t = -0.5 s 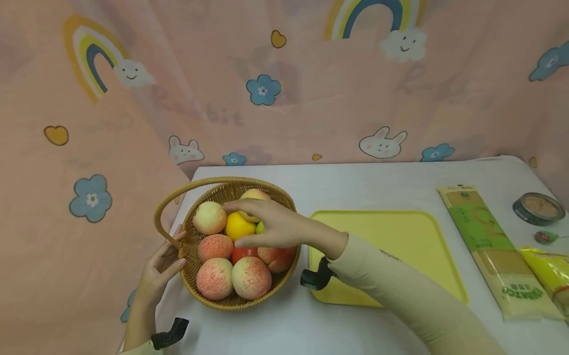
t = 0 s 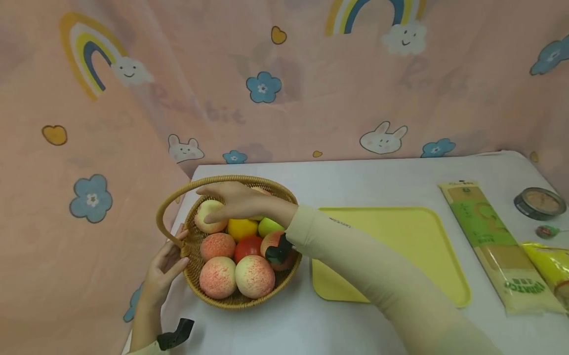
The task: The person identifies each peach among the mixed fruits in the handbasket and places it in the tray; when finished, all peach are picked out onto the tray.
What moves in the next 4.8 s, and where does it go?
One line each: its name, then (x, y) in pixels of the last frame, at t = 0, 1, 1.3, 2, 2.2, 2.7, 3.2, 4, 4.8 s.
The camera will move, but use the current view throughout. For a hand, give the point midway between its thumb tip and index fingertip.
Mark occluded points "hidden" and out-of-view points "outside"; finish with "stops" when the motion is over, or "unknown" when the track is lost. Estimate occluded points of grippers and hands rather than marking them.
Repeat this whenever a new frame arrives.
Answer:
pink and cream peach: (211, 216) (210, 215) (210, 215) (210, 216) (209, 216) (204, 212) (198, 217) (284, 247) (338, 221)
right hand: (211, 205) (219, 213) (220, 212) (220, 213) (219, 213) (211, 209) (205, 213) (287, 243) (338, 218)

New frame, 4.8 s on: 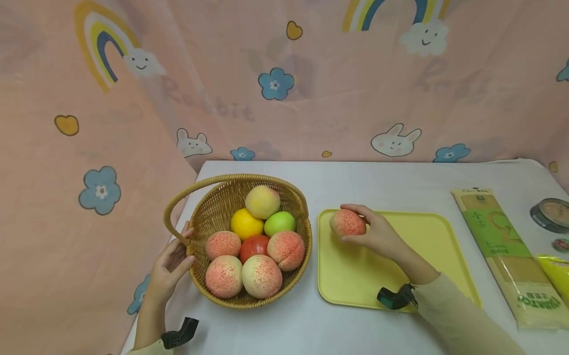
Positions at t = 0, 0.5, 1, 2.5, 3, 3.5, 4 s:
right hand: (348, 222) (351, 219) (354, 216) (348, 214) (303, 229) (253, 223) (225, 226)

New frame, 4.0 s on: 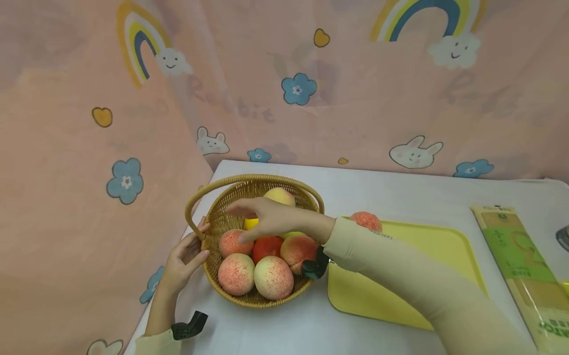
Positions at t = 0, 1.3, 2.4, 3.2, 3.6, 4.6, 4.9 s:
pink peach: (236, 244) (235, 244) (232, 234) (235, 231) (273, 244) (407, 229) (410, 231)
right hand: (240, 225) (238, 241) (238, 232) (241, 228) (280, 241) (414, 226) (417, 225)

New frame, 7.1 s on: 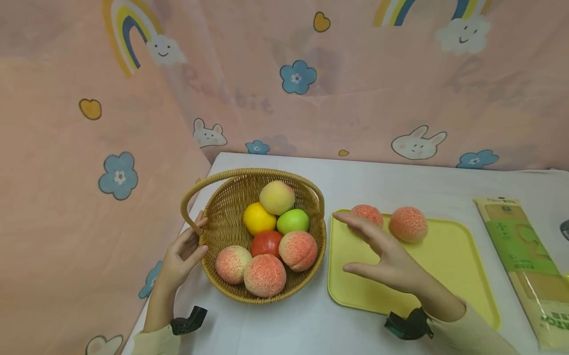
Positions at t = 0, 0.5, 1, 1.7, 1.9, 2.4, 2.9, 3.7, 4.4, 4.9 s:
pink and cream peach: (234, 264) (234, 264) (234, 264) (232, 265) (231, 265) (231, 265) (227, 242) (249, 231) (355, 233) (441, 236)
right hand: (348, 240) (281, 228) (233, 232) (233, 255) (234, 259) (234, 261) (233, 238) (258, 226) (366, 229) (452, 233)

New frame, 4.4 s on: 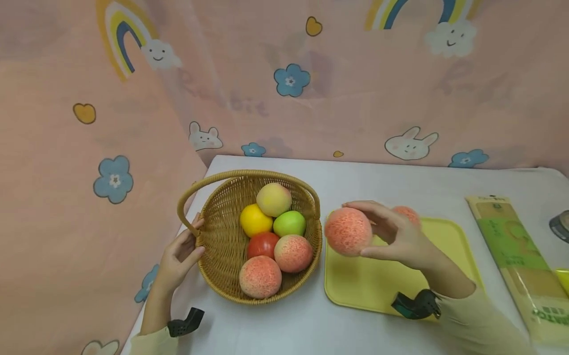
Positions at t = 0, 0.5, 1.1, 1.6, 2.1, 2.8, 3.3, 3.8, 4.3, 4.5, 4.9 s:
pink and cream peach: (349, 232) (432, 233) (450, 233) stops
right hand: (360, 228) (444, 230) (458, 223) (459, 228) (468, 220) (393, 240) (335, 247) (284, 255) (266, 266) (266, 270) (267, 275)

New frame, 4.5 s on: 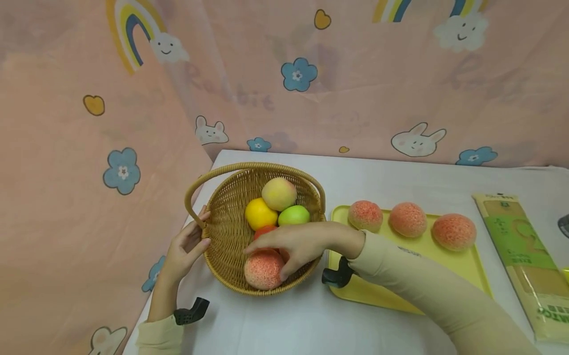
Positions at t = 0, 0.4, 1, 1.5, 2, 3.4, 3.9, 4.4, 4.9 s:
pink and cream peach: (264, 269) (264, 270) (262, 270) (262, 259) (300, 255) (367, 269) (364, 266) stops
right hand: (271, 263) (272, 269) (270, 268) (270, 256) (313, 252) (377, 263) (376, 260) (372, 251) (329, 242)

